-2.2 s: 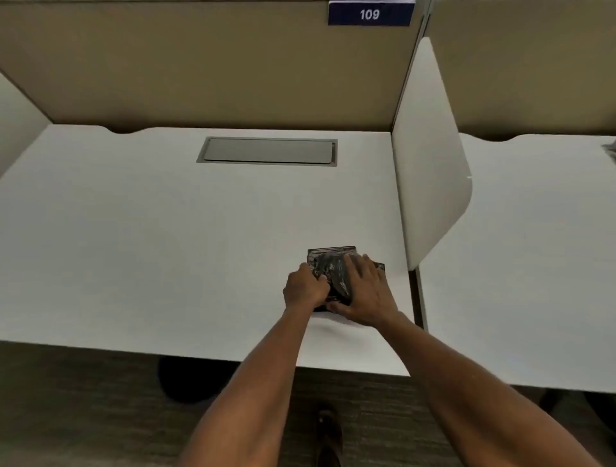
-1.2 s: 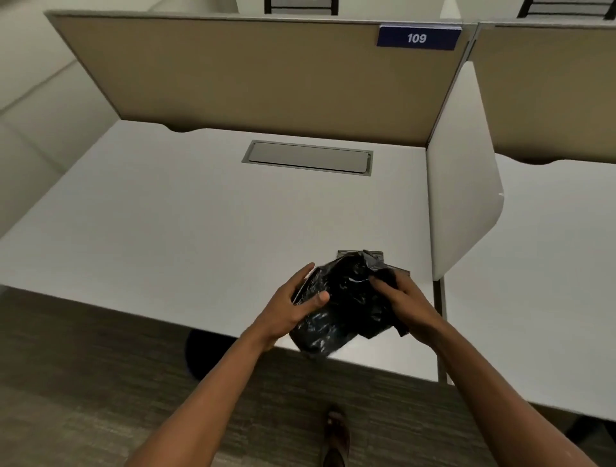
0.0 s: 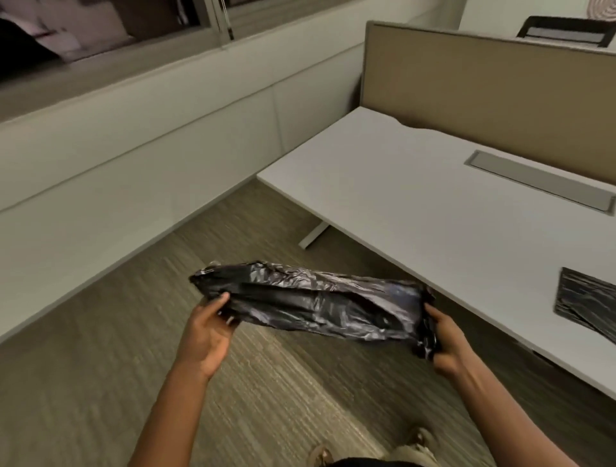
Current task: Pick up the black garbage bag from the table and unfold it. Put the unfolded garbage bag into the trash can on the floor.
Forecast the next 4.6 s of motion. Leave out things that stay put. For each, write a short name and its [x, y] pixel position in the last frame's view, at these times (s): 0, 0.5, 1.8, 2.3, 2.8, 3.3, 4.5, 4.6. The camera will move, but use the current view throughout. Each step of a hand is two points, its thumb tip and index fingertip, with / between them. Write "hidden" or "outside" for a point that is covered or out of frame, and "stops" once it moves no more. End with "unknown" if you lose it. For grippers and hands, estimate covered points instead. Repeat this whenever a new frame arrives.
black garbage bag: [316, 303] [314, 308] [318, 339] [331, 363] [343, 365] [349, 310] [386, 279] [387, 276]
left hand: [229, 298]/[234, 282] [316, 313]/[318, 288] [300, 311]/[324, 313] [280, 299]/[295, 331] [331, 324]/[340, 326] [319, 342]/[301, 310] [356, 261]/[348, 268] [356, 255]/[356, 261]
right hand: [418, 305]/[397, 307] [342, 334]/[343, 282] [335, 311]/[339, 295] [367, 327]/[362, 327] [338, 325]/[336, 336] [419, 313]/[408, 317] [440, 315]/[427, 306] [439, 316]/[429, 299]

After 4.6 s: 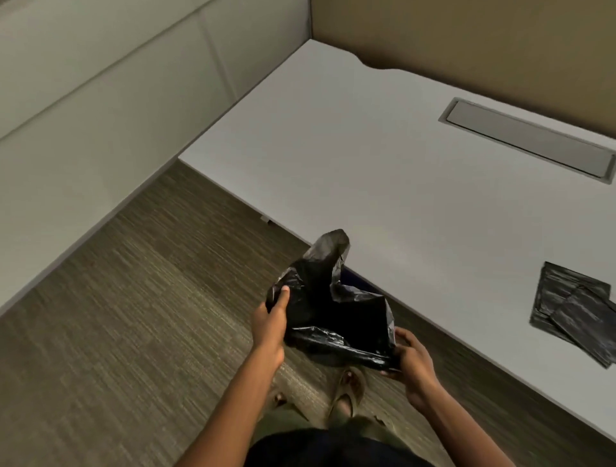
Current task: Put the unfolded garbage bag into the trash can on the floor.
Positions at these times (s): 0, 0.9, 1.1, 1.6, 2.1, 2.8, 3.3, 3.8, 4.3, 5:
black garbage bag: [331, 310] [312, 287] [313, 294] [328, 306] [331, 298] [332, 294] [334, 287] [336, 282] [337, 286] [337, 293]
left hand: [289, 291]/[292, 294] [263, 274]/[279, 272] [273, 269]/[285, 270] [286, 285]/[292, 294] [291, 289]/[295, 286] [303, 279]/[306, 276] unknown
right hand: [396, 354]/[384, 334] [369, 302]/[360, 297] [349, 312]/[348, 309] [365, 323]/[364, 319] [372, 304]/[391, 295] [367, 293]/[367, 284] unknown

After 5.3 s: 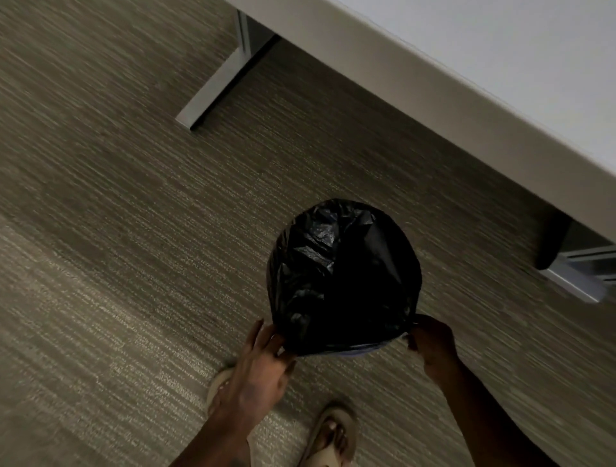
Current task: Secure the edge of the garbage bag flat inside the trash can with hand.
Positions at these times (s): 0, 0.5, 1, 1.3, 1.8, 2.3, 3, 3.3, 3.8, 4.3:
black garbage bag: [344, 276] [342, 270] [339, 259] [340, 266] [335, 267] [341, 265] [342, 265] [341, 267] [310, 233] [228, 173]
round blue trash can: [344, 281] [344, 281] [344, 281] [344, 281] [344, 281] [344, 281] [344, 281] [332, 265] [282, 229] [192, 165]
left hand: [290, 385]/[303, 346] [286, 373]/[297, 330] [336, 305]/[365, 283] [299, 302]/[304, 251] [356, 346]/[347, 308] [327, 268]/[331, 238] [318, 280]/[326, 250] [276, 279]/[262, 263] [239, 250]/[242, 243] [171, 197]/[173, 190]
right hand: [404, 330]/[402, 324] [398, 319]/[397, 312] [361, 295]/[355, 257] [375, 287]/[389, 248] [359, 254]/[351, 213] [356, 305]/[352, 279] [332, 329]/[331, 305] [405, 296]/[411, 293] [372, 264]/[367, 263] [292, 192]/[296, 195]

